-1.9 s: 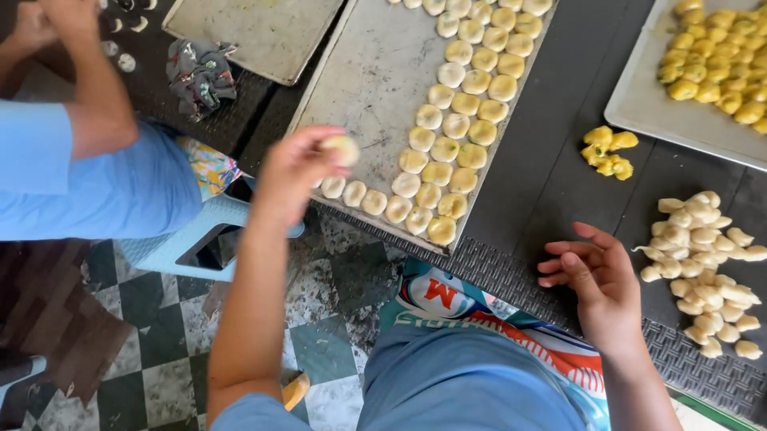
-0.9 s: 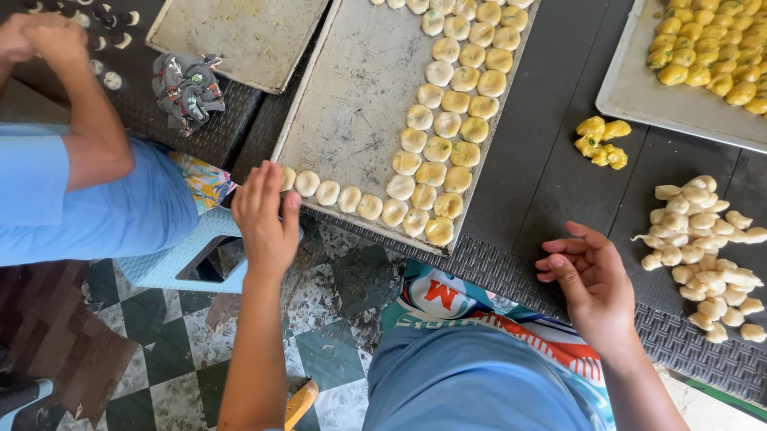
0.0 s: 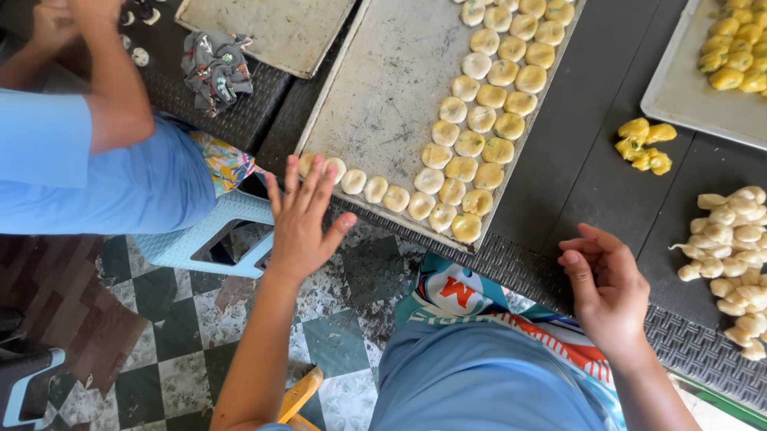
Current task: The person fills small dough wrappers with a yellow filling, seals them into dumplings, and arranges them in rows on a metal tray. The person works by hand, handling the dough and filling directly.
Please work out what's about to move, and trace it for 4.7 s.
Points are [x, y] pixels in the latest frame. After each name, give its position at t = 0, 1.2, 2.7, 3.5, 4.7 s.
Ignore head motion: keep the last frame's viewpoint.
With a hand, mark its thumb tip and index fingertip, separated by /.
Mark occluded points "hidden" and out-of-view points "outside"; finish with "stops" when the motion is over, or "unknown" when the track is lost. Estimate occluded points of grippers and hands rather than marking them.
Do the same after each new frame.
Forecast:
metal tray of dumplings: [429, 93] [429, 93] [469, 109] [471, 79] [470, 90]
left hand: [352, 219]/[333, 165] [391, 224]/[372, 174] [391, 239]/[365, 205] [436, 251]/[432, 195] [499, 249]/[504, 193]
right hand: [572, 256]/[584, 230] [519, 260]/[534, 228] [401, 293]/[398, 211] [587, 201]/[607, 175] [501, 240]/[517, 189]

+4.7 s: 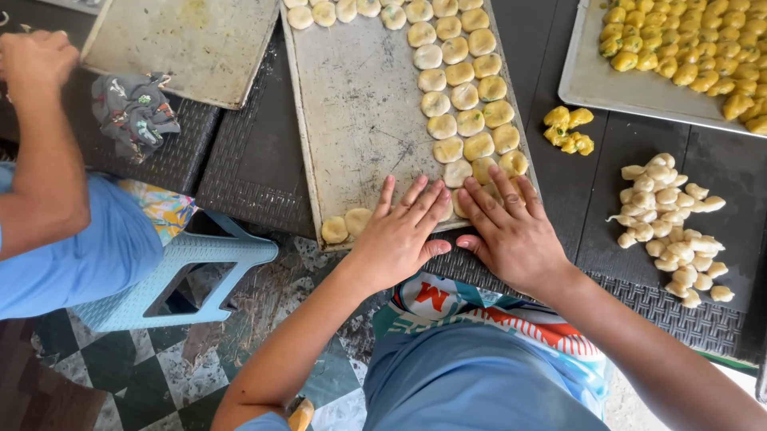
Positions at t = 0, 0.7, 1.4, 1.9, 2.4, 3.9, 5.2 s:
lump of yellow filling: hidden hidden hidden hidden hidden [566, 141] [613, 215]
left hand: [454, 249]/[449, 194] [463, 246]/[460, 174] [443, 88]/[444, 55] [389, 48]/[367, 6] [319, 99]/[287, 75] [461, 260]/[476, 252] [551, 253]/[562, 223]
right hand: [455, 240]/[460, 189] [462, 226]/[472, 157] [452, 82]/[477, 30] outside outside [579, 155]/[588, 139] [575, 245]/[576, 235]

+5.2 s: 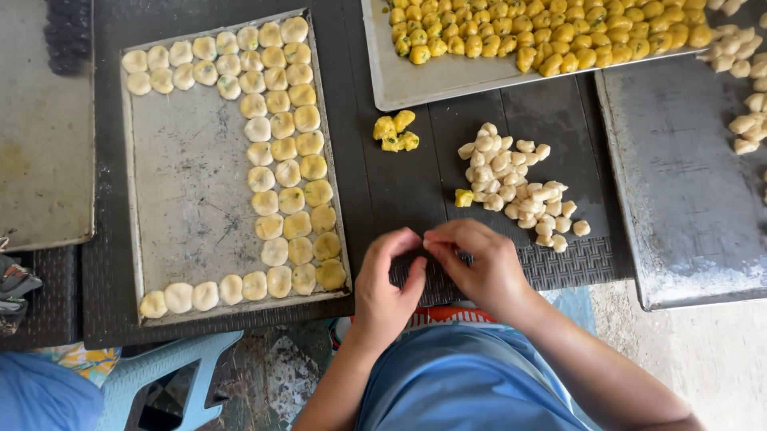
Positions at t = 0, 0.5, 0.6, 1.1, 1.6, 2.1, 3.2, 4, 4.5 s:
left hand: [416, 258]/[406, 231] [426, 273]/[411, 233] [426, 272]/[411, 230] [436, 277]/[414, 228] [409, 237]/[409, 233] [420, 250]/[418, 236] [415, 235]/[412, 230] [418, 250]/[402, 224] [424, 242]/[421, 231]
right hand: [428, 245]/[423, 237] [418, 279]/[417, 237] [415, 276]/[413, 231] [455, 203]/[443, 192] [424, 255]/[415, 240] [424, 267]/[422, 233] [429, 234]/[405, 218] [415, 247]/[413, 208] [463, 207]/[469, 197]

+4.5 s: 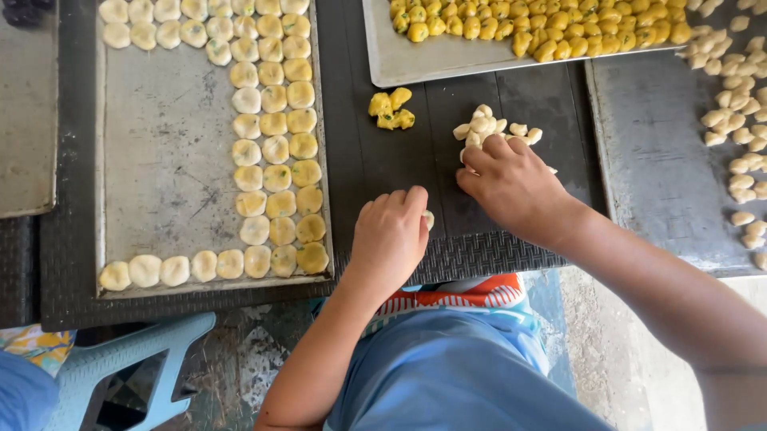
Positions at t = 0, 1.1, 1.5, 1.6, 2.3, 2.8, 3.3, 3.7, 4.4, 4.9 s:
dough wrapper for a yellowish dumpling: [427, 220] [360, 135] stops
dough wrapper for a pale dumpling: hidden [530, 134] [541, 154] [485, 210] [441, 238] hidden hidden hidden [451, 196] [446, 223]
small dough piece: hidden hidden hidden hidden hidden [378, 212] hidden hidden [382, 189] [380, 185]
small dough piece: hidden hidden hidden hidden hidden hidden hidden [463, 179] [401, 190] [402, 195]
left hand: [423, 221]/[421, 211] [426, 228]/[428, 217] [442, 235]/[444, 217] [465, 241]/[472, 216] [435, 241]/[443, 231] [398, 212]/[398, 199] [492, 196]/[485, 186] [468, 185]/[463, 177] [393, 191]/[384, 188] [383, 192]/[388, 177]
right hand: [462, 187]/[468, 178] [541, 143]/[524, 130] [533, 176]/[537, 163] [490, 231]/[488, 205] [439, 242]/[436, 229] [432, 249]/[427, 236] [478, 249]/[476, 250] [482, 248]/[484, 234] [464, 203]/[461, 191] [441, 211]/[439, 198]

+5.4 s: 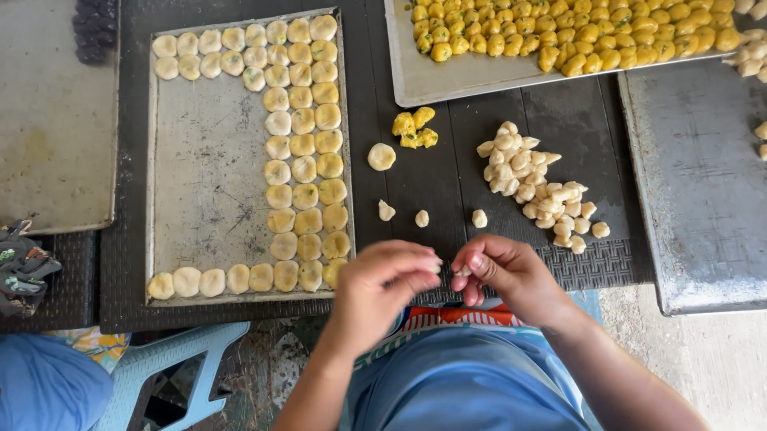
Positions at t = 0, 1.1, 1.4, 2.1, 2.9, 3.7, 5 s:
dough wrapper for a pale dumpling: [461, 272] hidden hidden [485, 257] [434, 238] [438, 239] [456, 236]
small dough piece: [422, 218] [438, 188] [417, 184] stops
small dough piece: [479, 218] [479, 218] [479, 221] [440, 184] stops
lump of yellow filling: hidden hidden hidden hidden [428, 140] hidden [453, 233]
left hand: [432, 274]/[435, 259] [429, 195]/[436, 179] [488, 226]/[485, 199] [389, 210]/[390, 199] [452, 281]/[435, 231] [452, 283]/[447, 242] [444, 250]/[439, 217]
right hand: [469, 260]/[457, 271] [507, 278]/[493, 279] [535, 256]/[518, 277] [477, 268]/[471, 251] [445, 267]/[438, 229] [451, 148]/[443, 137] [465, 238]/[463, 225]

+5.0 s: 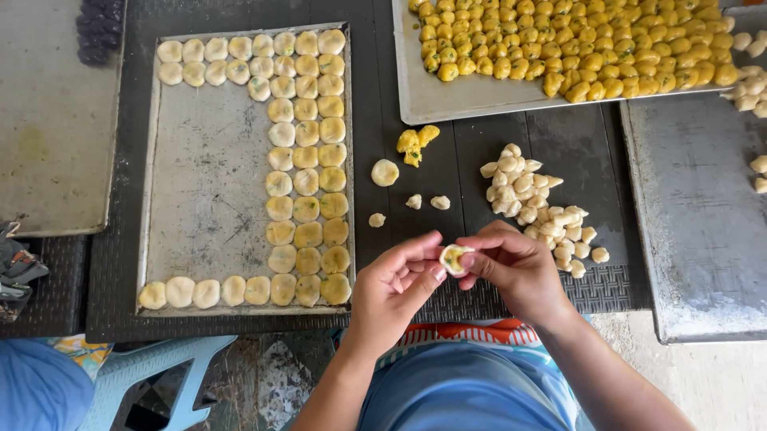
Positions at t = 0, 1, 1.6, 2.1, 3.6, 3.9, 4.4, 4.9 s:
dough wrapper for a pale dumpling: [455, 259] [448, 257] [453, 264] hidden hidden [460, 138] stops
small dough piece: [440, 202] [440, 202] [440, 202] [440, 202] [442, 259] [440, 257] [439, 254] [450, 267]
left hand: [443, 273]/[439, 238] [452, 266]/[446, 234] [451, 272]/[423, 229] [410, 254]/[391, 231] [455, 297]/[438, 257] [460, 304]/[449, 261] [432, 254]/[432, 253] [436, 272]/[441, 260]
right hand: [464, 261]/[463, 247] [453, 260]/[449, 245] [449, 269]/[440, 233] [452, 185]/[448, 174] [425, 153]/[432, 137] [441, 158]/[432, 149] [444, 278]/[442, 261] [448, 283]/[445, 255]

